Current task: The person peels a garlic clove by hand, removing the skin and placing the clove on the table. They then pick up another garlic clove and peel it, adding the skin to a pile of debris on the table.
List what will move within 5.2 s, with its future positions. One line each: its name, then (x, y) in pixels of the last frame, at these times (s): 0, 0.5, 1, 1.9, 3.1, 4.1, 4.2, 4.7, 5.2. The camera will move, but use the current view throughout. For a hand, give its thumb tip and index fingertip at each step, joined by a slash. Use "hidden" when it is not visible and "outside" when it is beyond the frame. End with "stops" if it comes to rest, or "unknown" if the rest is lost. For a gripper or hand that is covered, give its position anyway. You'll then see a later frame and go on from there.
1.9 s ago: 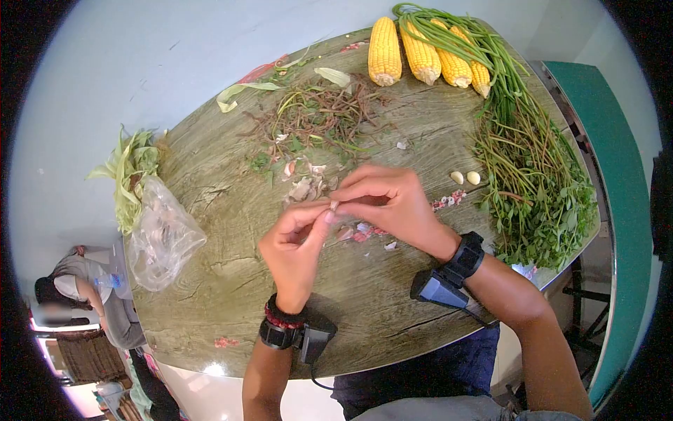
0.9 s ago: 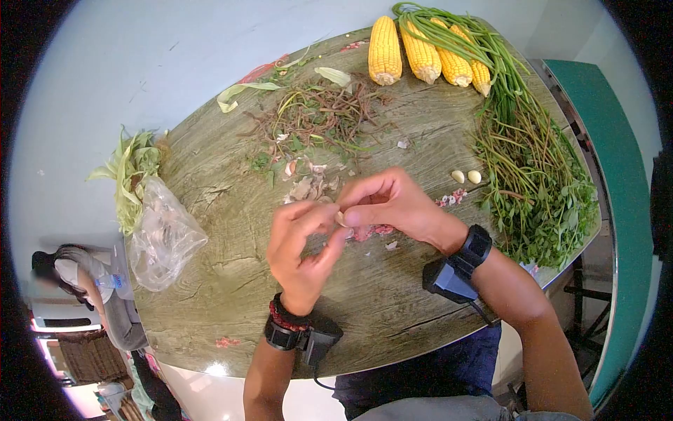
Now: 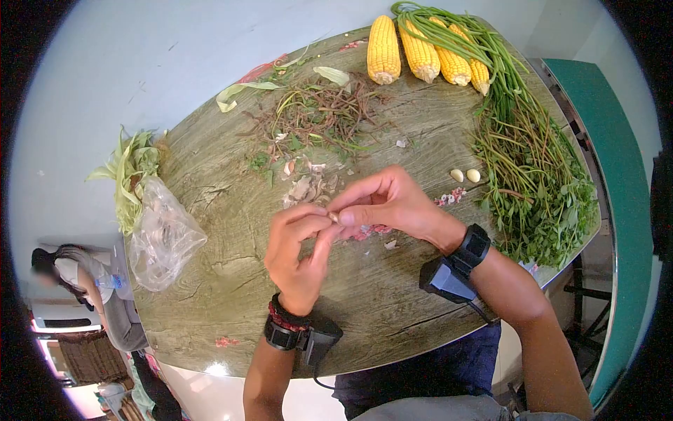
garlic clove: (333, 217) (333, 216) (332, 220) (332, 217) (342, 191) (339, 209) (338, 210) (349, 185) (346, 197)
left hand: (335, 226)/(328, 217) (324, 221)/(325, 218) (323, 224)/(324, 223) (323, 225)/(322, 223) (317, 201)/(314, 188) (328, 209)/(327, 207) (327, 210)/(324, 208) (321, 208)/(317, 208) (325, 206)/(319, 192)
right hand: (342, 217)/(330, 211) (341, 214)/(330, 210) (342, 220)/(329, 213) (341, 216)/(331, 212) (350, 193)/(333, 178) (345, 217)/(345, 205) (343, 217)/(343, 203) (351, 197)/(340, 174) (351, 209)/(341, 190)

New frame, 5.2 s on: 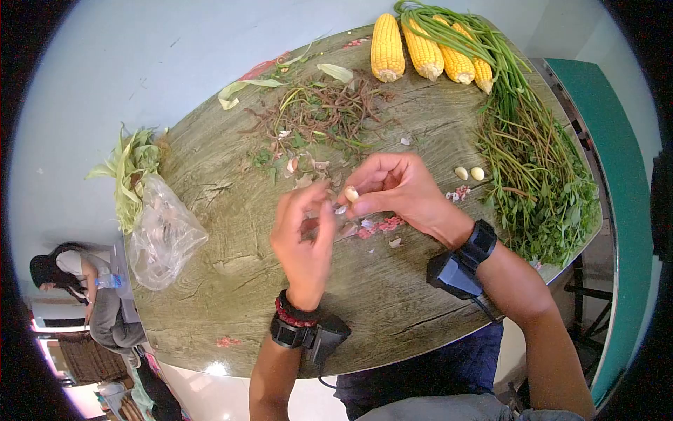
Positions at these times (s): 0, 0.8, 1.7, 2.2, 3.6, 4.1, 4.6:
garlic clove: (351, 194) (344, 199) stops
right hand: (356, 205)/(347, 187) (349, 207)/(343, 193) (349, 205)/(342, 191) (347, 211)/(342, 197) (347, 207)/(342, 193) (350, 216)/(342, 202) (349, 213)/(345, 198)

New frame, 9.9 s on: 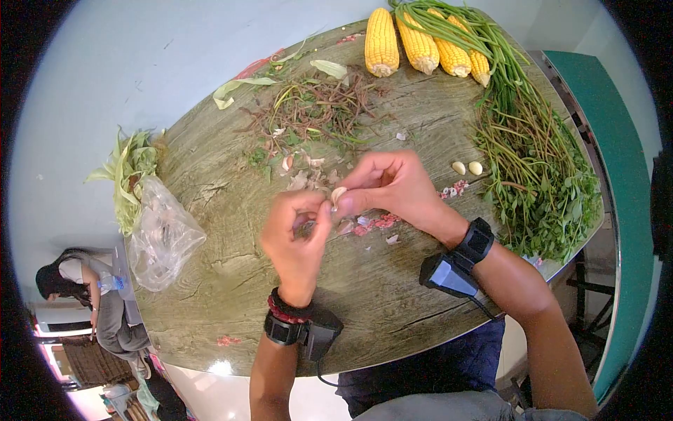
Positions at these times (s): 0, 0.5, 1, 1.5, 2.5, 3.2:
garlic clove: (338, 195) (337, 195) (337, 196) (336, 205) (347, 172) (327, 202)
right hand: (343, 198)/(340, 190) (345, 193)/(338, 186) (343, 198)/(339, 187) (341, 211)/(332, 194) (357, 172)/(344, 162) (340, 199)/(331, 181)

